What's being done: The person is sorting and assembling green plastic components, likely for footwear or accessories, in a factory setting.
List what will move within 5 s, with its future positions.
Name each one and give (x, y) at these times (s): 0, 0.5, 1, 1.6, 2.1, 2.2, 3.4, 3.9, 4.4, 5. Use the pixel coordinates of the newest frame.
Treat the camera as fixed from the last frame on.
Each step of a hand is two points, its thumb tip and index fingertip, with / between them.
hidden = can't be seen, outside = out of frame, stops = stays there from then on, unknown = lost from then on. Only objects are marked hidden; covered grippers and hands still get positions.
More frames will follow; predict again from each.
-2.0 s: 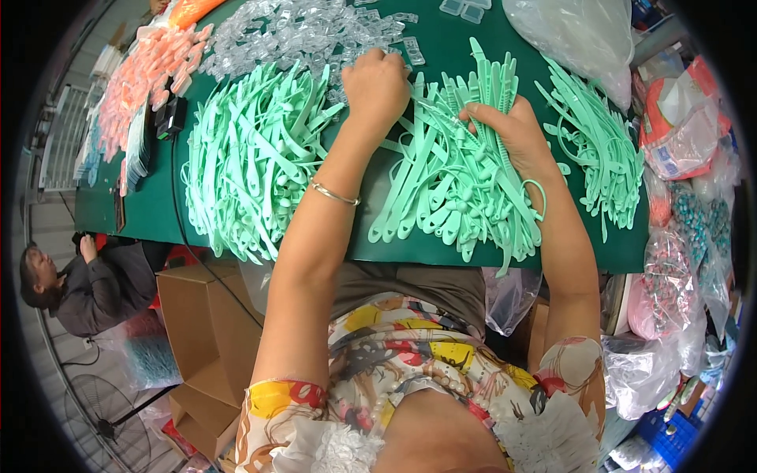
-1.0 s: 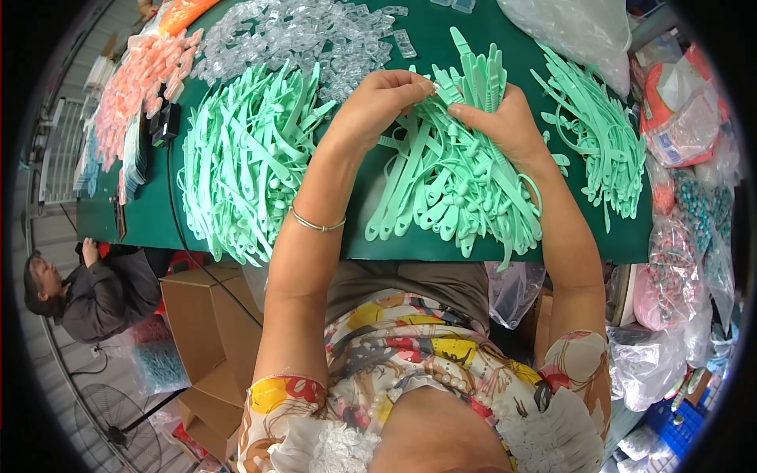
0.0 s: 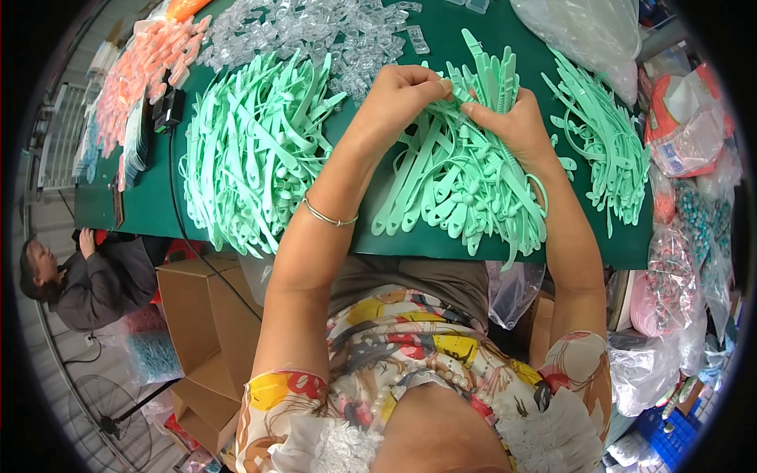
clear plastic buckle: hidden hidden hidden hidden hidden (411, 76) (443, 80) (458, 91) (461, 106) (456, 98)
left hand: (448, 88)/(449, 97) (428, 86)/(424, 90) (396, 92)/(394, 83) (393, 97)/(391, 87) (397, 85)/(392, 77) (408, 81)/(404, 71) (442, 81)/(437, 69) (460, 85)/(454, 99) (462, 93)/(452, 104) (454, 83)/(449, 100)
right hand: (467, 107)/(470, 98) (479, 93)/(478, 90) (477, 93)/(477, 89) (477, 94)/(476, 90) (475, 95)/(476, 94) (473, 97)/(476, 98) (473, 98)/(477, 101) (472, 103)/(472, 100) (460, 113)/(464, 98) (464, 107)/(466, 95)

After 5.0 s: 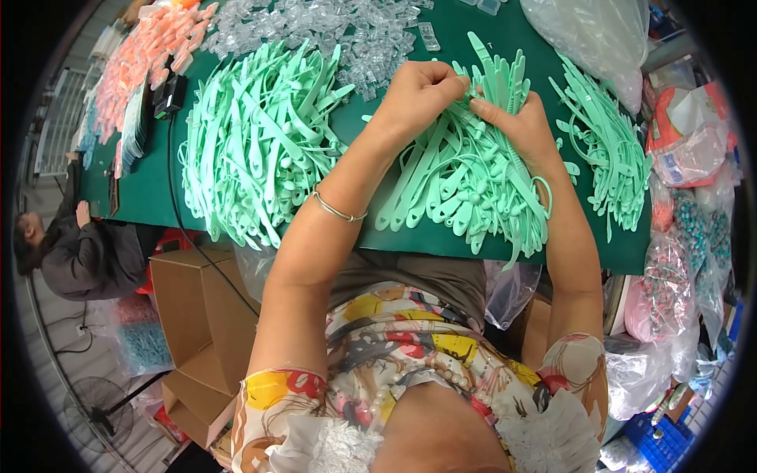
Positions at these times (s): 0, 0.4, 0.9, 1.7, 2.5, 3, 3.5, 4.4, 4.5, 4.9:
clear plastic buckle: hidden hidden hidden (456, 78) (462, 84) (468, 86) (470, 94) hidden hidden hidden
left hand: (465, 82)/(459, 98) (453, 82)/(441, 94) (409, 82)/(410, 71) (457, 82)/(454, 71) (460, 89)/(465, 76) (463, 77)/(462, 82) (468, 81)/(462, 96) (386, 96)/(385, 80) (386, 100)/(384, 86) (411, 81)/(411, 68)
right hand: (473, 106)/(475, 94) (490, 99)/(480, 96) (493, 91)/(486, 95) (487, 95)/(484, 90) (487, 93)/(486, 91) (484, 94)/(482, 88) (479, 103)/(479, 94) (490, 92)/(490, 84) stops

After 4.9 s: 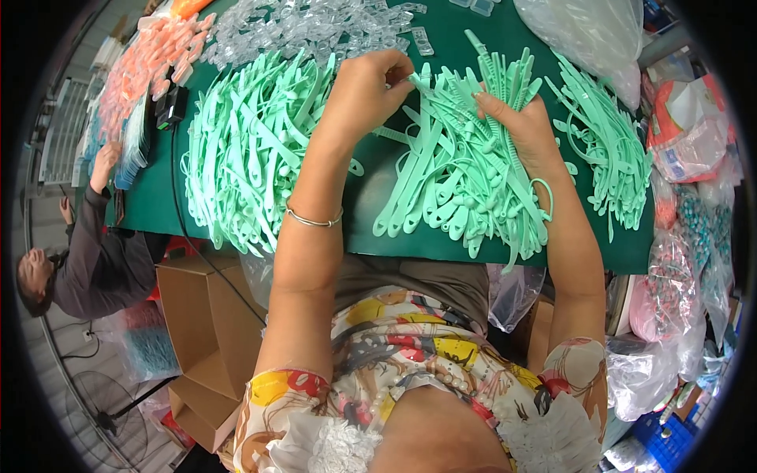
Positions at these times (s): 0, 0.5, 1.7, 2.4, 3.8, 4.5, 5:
clear plastic buckle: (410, 77) (453, 85) (466, 101) hidden hidden hidden hidden
clear plastic buckle: hidden hidden hidden hidden (404, 77) (462, 79) (463, 89)
left hand: (405, 86)/(405, 73) (452, 88)/(462, 58) (469, 93)/(460, 107) (452, 87)/(446, 102) (402, 83)/(398, 76) (448, 82)/(460, 70) (462, 95)/(477, 83)
right hand: (479, 97)/(482, 90) (478, 102)/(472, 84) (472, 107)/(469, 90) (475, 97)/(472, 94) (480, 94)/(481, 104) (486, 93)/(484, 107) (490, 93)/(487, 107)

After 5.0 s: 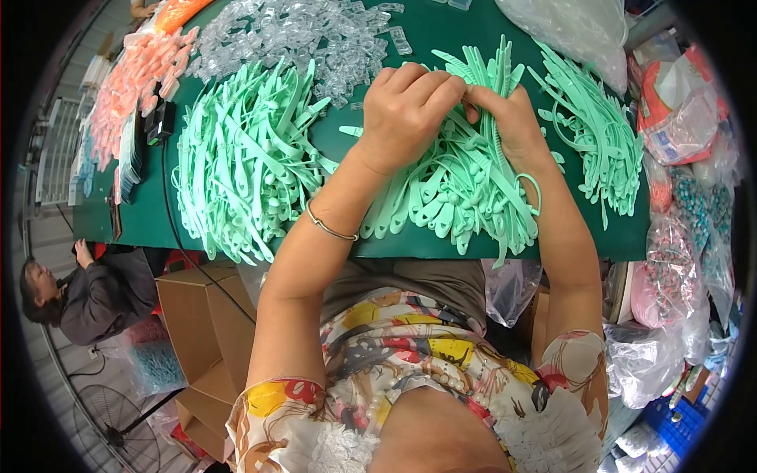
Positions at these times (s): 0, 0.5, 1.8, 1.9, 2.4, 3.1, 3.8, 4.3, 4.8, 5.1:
clear plastic buckle: hidden hidden hidden hidden (439, 87) (444, 98) (446, 113) (447, 116) hidden hidden
left hand: (441, 91)/(454, 78) (443, 85)/(438, 101) (370, 86)/(370, 74) (371, 86)/(372, 74) (431, 83)/(432, 77) (438, 89)/(437, 90) (451, 91)/(448, 102) (436, 79)/(436, 89) (378, 66)/(372, 63) (374, 85)/(372, 73)
right hand: (468, 88)/(467, 102) (450, 98)/(449, 91) (465, 88)/(460, 77) (465, 89)/(461, 77) (458, 96)/(461, 84) (453, 102)/(458, 86) (451, 105)/(456, 90) (453, 106)/(458, 91) (470, 85)/(472, 94) (468, 82)/(467, 90)

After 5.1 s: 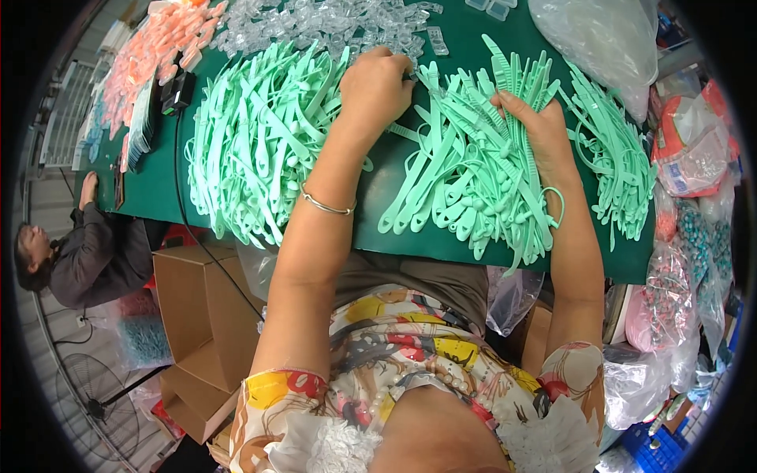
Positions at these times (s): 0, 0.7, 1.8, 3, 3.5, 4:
clear plastic buckle: hidden (465, 78) (481, 87) (479, 96) (484, 105) hidden
left hand: (407, 81)/(407, 69) (464, 86)/(466, 68) (472, 92)/(479, 74) (476, 86)/(473, 93) (488, 90)/(481, 103) (476, 101)/(469, 99)
right hand: (504, 92)/(501, 99) (503, 96)/(505, 109) (509, 93)/(501, 102) (490, 100)/(489, 94) (484, 109)/(486, 98) (502, 95)/(496, 96)

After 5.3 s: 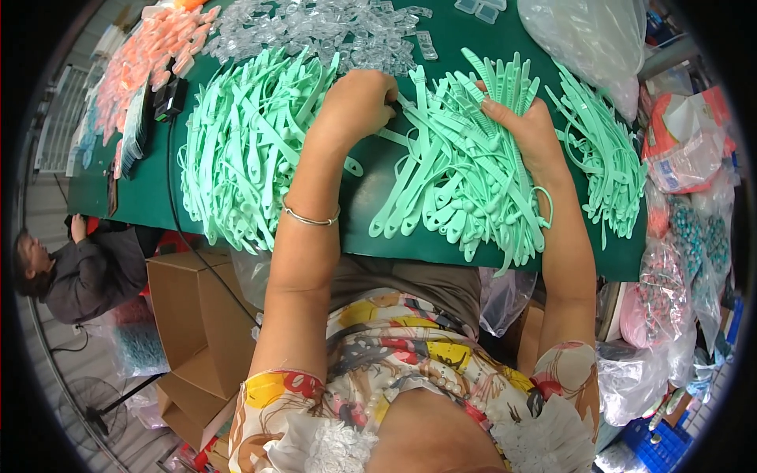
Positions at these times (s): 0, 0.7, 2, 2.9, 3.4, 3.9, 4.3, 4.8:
clear plastic buckle: hidden (431, 83) (444, 80) (465, 99) (467, 97) (465, 96) hidden hidden
left hand: (386, 111)/(388, 96) (428, 81)/(430, 77) (430, 63)/(441, 66) (460, 88)/(443, 92) (467, 85)/(461, 99) (461, 81)/(455, 93) (435, 68)/(431, 78) (395, 82)/(395, 67)
right hand: (485, 101)/(481, 88) (489, 96)/(487, 99) (489, 102)/(489, 102) (472, 111)/(473, 93) (468, 112)/(472, 97) (470, 110)/(477, 99) (492, 91)/(485, 89) (497, 88)/(490, 91)

